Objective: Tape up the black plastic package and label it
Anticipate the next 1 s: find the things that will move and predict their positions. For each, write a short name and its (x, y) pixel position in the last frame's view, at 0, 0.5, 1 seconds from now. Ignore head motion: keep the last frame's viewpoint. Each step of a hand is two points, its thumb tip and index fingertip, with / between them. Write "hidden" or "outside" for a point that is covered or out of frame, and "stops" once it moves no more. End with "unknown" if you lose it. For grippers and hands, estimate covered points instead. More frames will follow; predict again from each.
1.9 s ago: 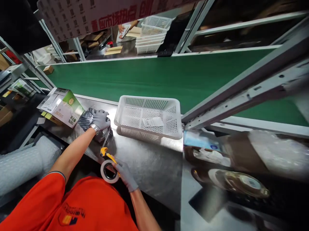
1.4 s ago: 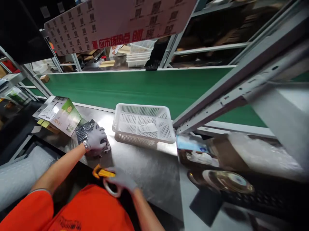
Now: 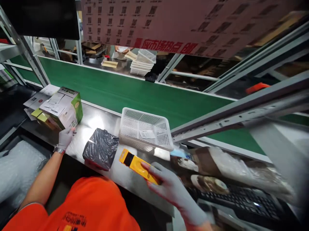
black plastic package: (101, 148) (101, 148) (95, 147)
yellow tape dispenser with tape roll: (140, 167) (120, 160) (109, 154)
left hand: (77, 129)/(79, 131) (85, 139)/(90, 139) (86, 129)/(79, 127)
right hand: (145, 178)/(137, 162) (115, 164)/(118, 154) (112, 158)/(110, 150)

